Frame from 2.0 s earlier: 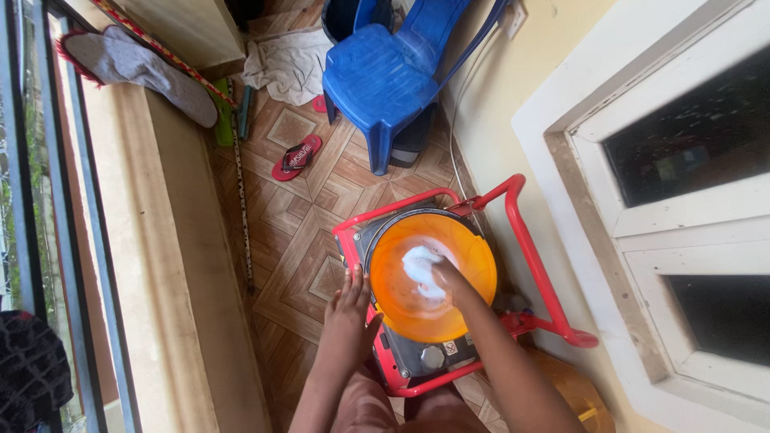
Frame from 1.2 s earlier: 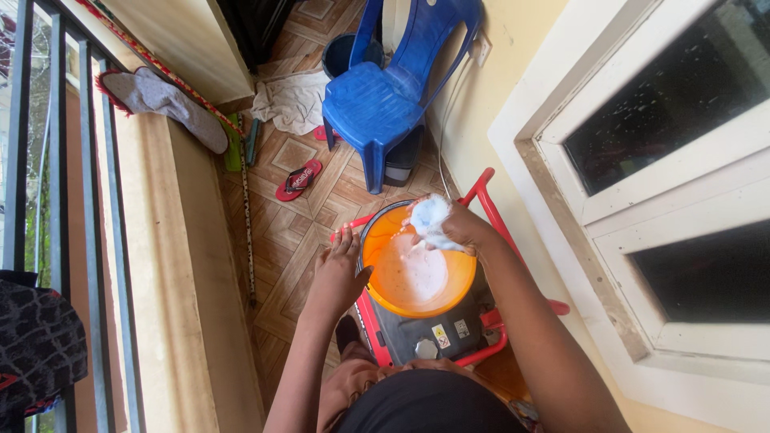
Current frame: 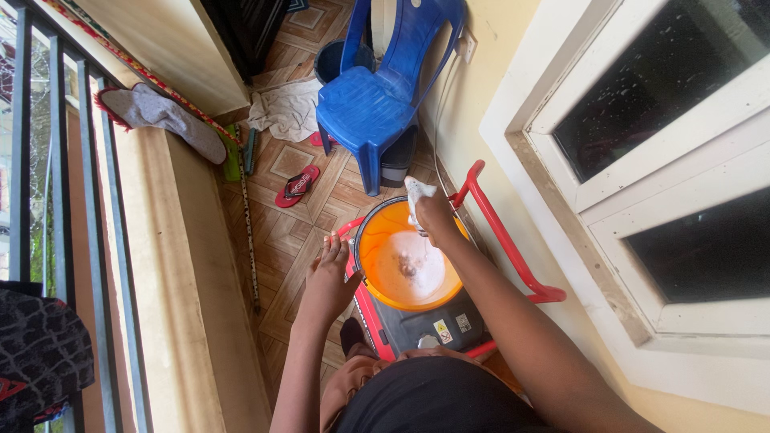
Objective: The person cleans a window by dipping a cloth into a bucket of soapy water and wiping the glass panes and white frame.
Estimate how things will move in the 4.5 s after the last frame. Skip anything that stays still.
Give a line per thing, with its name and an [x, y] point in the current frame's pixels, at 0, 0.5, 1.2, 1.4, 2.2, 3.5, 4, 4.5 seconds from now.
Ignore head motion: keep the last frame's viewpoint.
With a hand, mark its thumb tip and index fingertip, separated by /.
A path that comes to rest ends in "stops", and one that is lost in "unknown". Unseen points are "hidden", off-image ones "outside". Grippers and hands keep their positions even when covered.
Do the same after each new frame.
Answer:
light blue cleaning cloth: [416, 197] [412, 204] [413, 205] [419, 191] [541, 183] outside outside outside
left hand: [360, 274]/[343, 239] [360, 275]/[342, 241] [367, 272]/[350, 237] [367, 274]/[351, 239] [368, 260]/[361, 224] unknown
right hand: [410, 186]/[407, 192] [406, 192]/[406, 202] [405, 203]/[402, 200] [407, 188]/[412, 187] [542, 173]/[544, 169] outside outside outside

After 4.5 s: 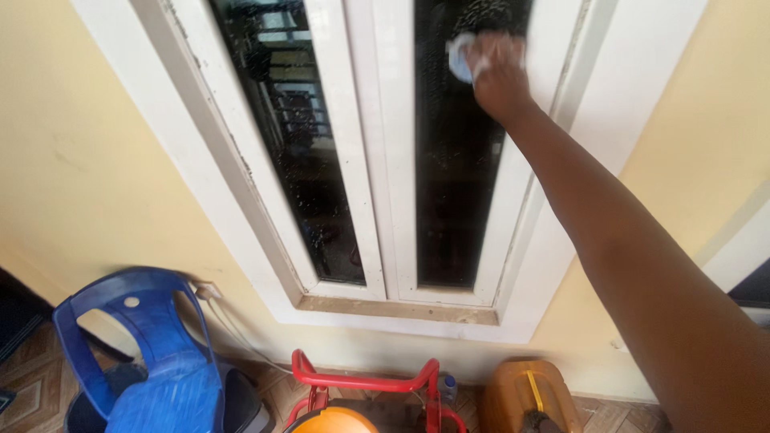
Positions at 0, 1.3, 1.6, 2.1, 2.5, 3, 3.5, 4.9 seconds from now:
light blue cleaning cloth: [467, 57] outside [458, 90] [477, 128] [476, 85] [494, 113] [560, 105] [509, 246]
right hand: [479, 75]/[462, 51] outside [469, 102]/[456, 80] [481, 145]/[466, 129] [480, 111]/[463, 92] [504, 150]/[482, 119] [535, 112]/[568, 83] [499, 258]/[496, 235]

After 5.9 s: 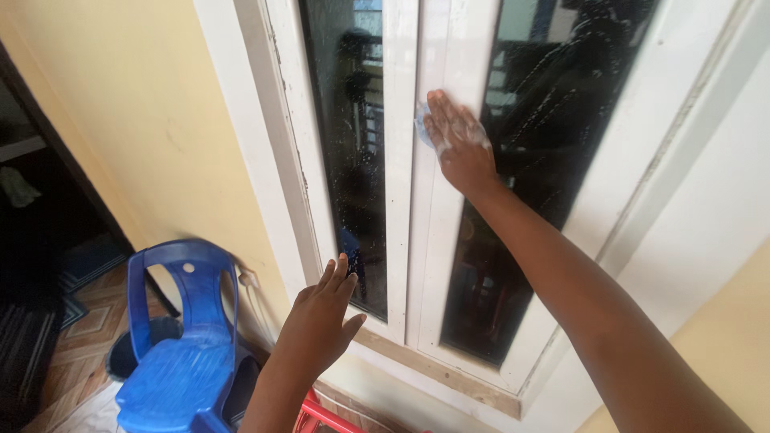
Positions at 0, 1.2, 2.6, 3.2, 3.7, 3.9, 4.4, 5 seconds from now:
light blue cleaning cloth: [433, 123] [535, 189] [655, 176] [640, 58] [594, 201] [631, 155] [676, 134] [675, 115]
left hand: [363, 318]/[354, 274] [461, 279]/[461, 237] [501, 201]/[530, 163] [500, 204]/[531, 165] [507, 207]/[533, 165] [505, 206]/[527, 166] [504, 208]/[518, 168] [503, 210]/[515, 169]
right hand: [448, 140]/[426, 115] [532, 210]/[522, 181] [660, 201]/[660, 180] [630, 89]/[646, 48] [593, 218]/[574, 184] [644, 172]/[629, 137] [685, 156]/[676, 108] [653, 144]/[676, 98]

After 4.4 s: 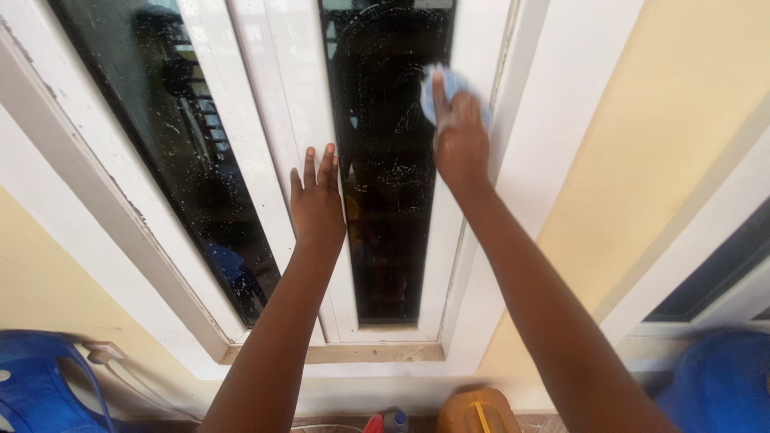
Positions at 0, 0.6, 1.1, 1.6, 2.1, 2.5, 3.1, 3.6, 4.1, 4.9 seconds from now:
light blue cleaning cloth: [446, 96] [439, 79] [366, 179] [412, 86] [368, 218] [398, 124] [357, 255] [453, 412] outside outside
left hand: [330, 202]/[329, 158] [330, 204]/[328, 159] [329, 208]/[322, 169] [338, 216]/[325, 164] [310, 213]/[317, 171] [314, 215]/[318, 173] [301, 226]/[304, 183] outside outside outside
right hand: [459, 114]/[438, 73] [433, 110]/[433, 64] [372, 195]/[344, 166] [409, 115]/[412, 68] [371, 228]/[352, 206] [398, 151]/[391, 111] [353, 267]/[332, 244] [447, 403]/[444, 388] outside outside

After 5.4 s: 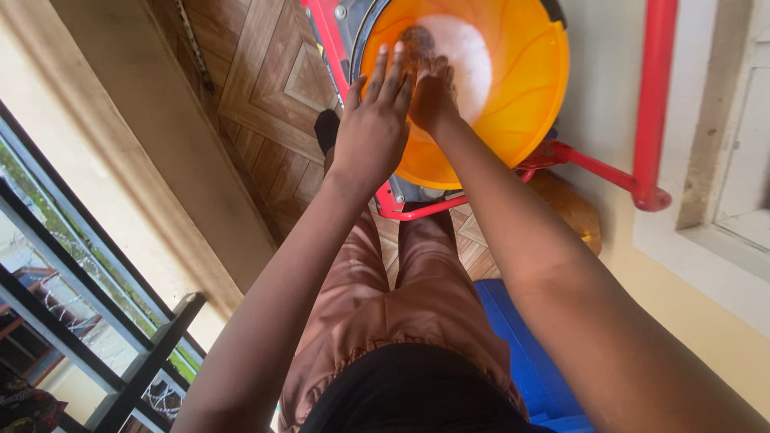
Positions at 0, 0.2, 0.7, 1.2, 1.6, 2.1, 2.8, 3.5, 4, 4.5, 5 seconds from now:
light blue cleaning cloth: [417, 45] hidden hidden hidden hidden hidden [505, 93] [533, 113] [522, 107] [534, 95] [523, 78]
left hand: [395, 118]/[404, 72] [391, 106]/[401, 65] [383, 135]/[394, 100] [384, 146]/[397, 112] [384, 153]/[395, 118] [389, 170]/[397, 125] [401, 251]/[393, 197] [407, 259]/[392, 209] [406, 266]/[393, 215] [403, 264]/[391, 212] [398, 265]/[385, 213]
right hand: [413, 100]/[420, 63] [393, 98]/[409, 60] [450, 98]/[444, 72] [399, 103]/[398, 82] [446, 52]/[445, 29] [413, 145]/[406, 129] [526, 86]/[507, 78] [537, 150]/[515, 100] [504, 116]/[506, 116] [523, 87]/[533, 142] [516, 67]/[528, 125]

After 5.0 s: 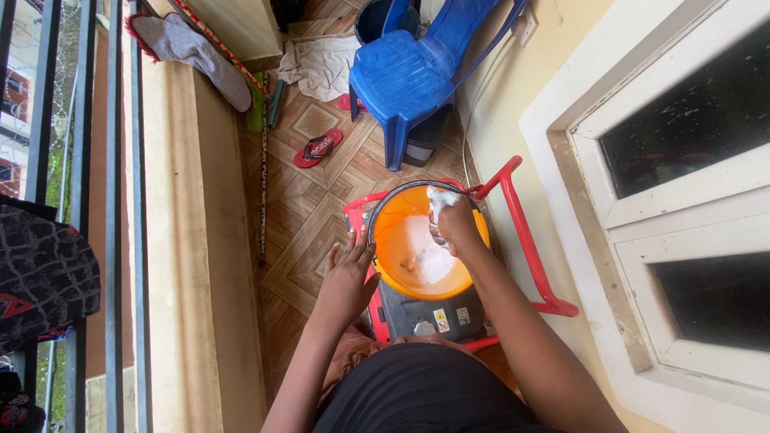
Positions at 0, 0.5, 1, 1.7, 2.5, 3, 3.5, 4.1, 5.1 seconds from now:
light blue cleaning cloth: [440, 204] [435, 251] [429, 256] outside outside outside outside outside outside
left hand: [376, 277]/[373, 243] [369, 283]/[366, 251] [384, 274]/[390, 242] [479, 236]/[499, 206] [705, 232]/[754, 204] outside outside outside outside
right hand: [429, 190]/[436, 211] [435, 238]/[439, 229] [431, 252]/[434, 242] outside outside outside outside outside outside

